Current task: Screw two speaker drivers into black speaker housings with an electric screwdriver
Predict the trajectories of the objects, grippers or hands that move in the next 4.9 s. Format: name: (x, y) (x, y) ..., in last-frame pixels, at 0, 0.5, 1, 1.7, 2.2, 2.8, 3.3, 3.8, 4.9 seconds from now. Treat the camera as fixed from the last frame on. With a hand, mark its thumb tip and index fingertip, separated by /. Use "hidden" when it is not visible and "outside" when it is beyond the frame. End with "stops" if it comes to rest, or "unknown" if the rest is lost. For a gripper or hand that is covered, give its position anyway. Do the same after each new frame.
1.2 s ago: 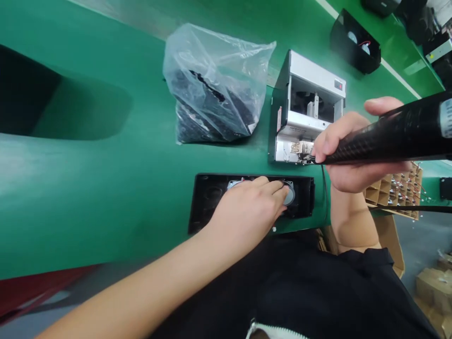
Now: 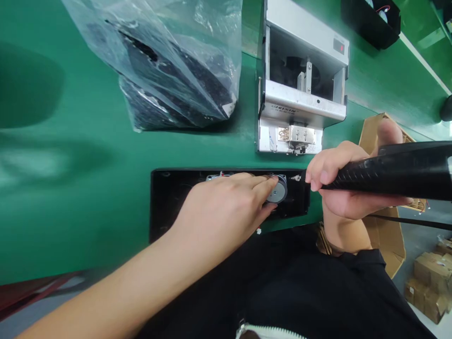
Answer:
black electric screwdriver: (392, 171) (394, 179) (396, 170) (373, 170) (381, 165) (391, 159) (430, 127) (424, 123) (405, 119)
right hand: (262, 200)/(267, 140) (269, 186)/(282, 131) (413, 196)/(396, 129) (387, 193)/(350, 127) unknown

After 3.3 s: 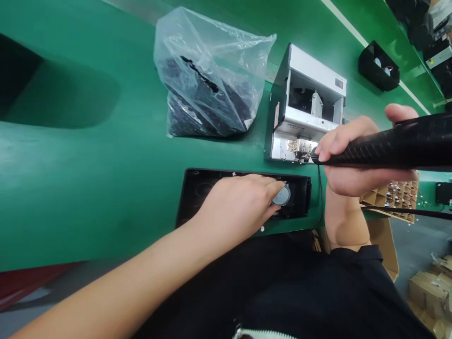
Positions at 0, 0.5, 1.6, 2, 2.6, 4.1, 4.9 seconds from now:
black electric screwdriver: (392, 146) (390, 143) (383, 139) (388, 151) (368, 218) hidden (368, 144)
left hand: (270, 202)/(277, 192) (271, 201)/(277, 194) (271, 202)/(279, 188) (270, 200)/(278, 189) (269, 203)/(274, 197) (274, 203)/(277, 199) (252, 220)/(241, 230)
right hand: (412, 174)/(392, 113) (429, 174)/(399, 71) (338, 151)/(338, 86) (428, 214)/(403, 93) (384, 269)/(389, 204) unknown

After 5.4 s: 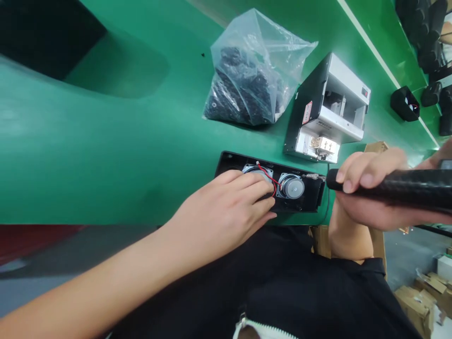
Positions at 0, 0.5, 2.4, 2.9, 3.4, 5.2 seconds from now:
black electric screwdriver: (399, 186) (367, 172) (408, 147) (405, 141) (375, 226) (341, 286)
right hand: outside/(451, 138) (394, 217)/(358, 137) outside/(418, 113) (448, 172)/(416, 114) (417, 262)/(385, 185) (284, 241)/(292, 247)

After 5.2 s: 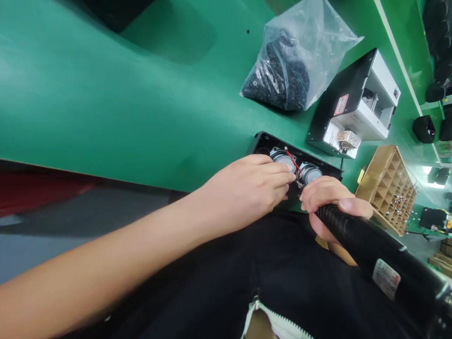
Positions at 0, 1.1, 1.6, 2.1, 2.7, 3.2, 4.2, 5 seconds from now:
black electric screwdriver: (378, 254) (425, 162) (445, 138) (451, 135) (440, 158) (409, 139) (401, 142) (402, 143)
right hand: (312, 218)/(340, 215) outside outside/(450, 113) (451, 165)/(451, 101) outside/(445, 119) outside/(383, 117) (440, 166)/(394, 117) (425, 171)/(379, 120)

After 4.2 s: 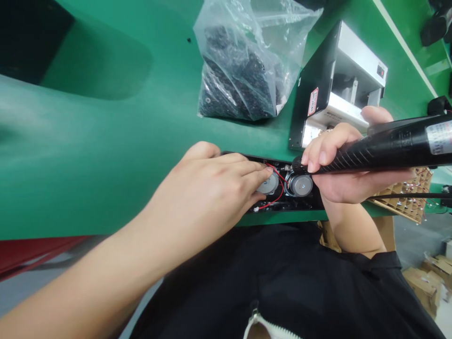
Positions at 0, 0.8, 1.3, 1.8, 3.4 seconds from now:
black electric screwdriver: (385, 150) (386, 152) (372, 162) (364, 135) (394, 238)
right hand: (444, 185)/(372, 114) (421, 193)/(353, 120) (374, 204)/(289, 140) (357, 158)/(324, 100) outside/(422, 211)

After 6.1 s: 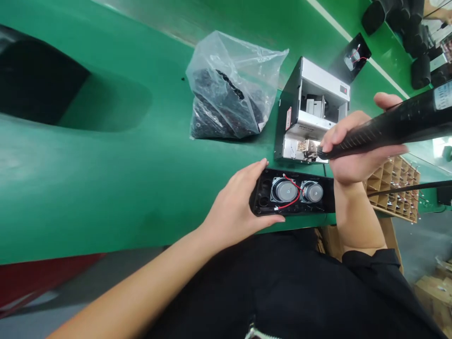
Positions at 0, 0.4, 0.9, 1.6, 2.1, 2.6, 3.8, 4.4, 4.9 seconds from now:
black electric screwdriver: (392, 126) (381, 132) (341, 177) (342, 154) (345, 154) hidden (396, 135) (391, 129) (440, 199)
left hand: (279, 215)/(264, 158) (284, 216)/(265, 158) (287, 222)/(268, 157) (287, 224)/(268, 157) unknown
right hand: (419, 137)/(378, 100) (417, 158)/(402, 82) (371, 214)/(330, 133) (339, 197)/(287, 175) (336, 199)/(283, 177) unknown

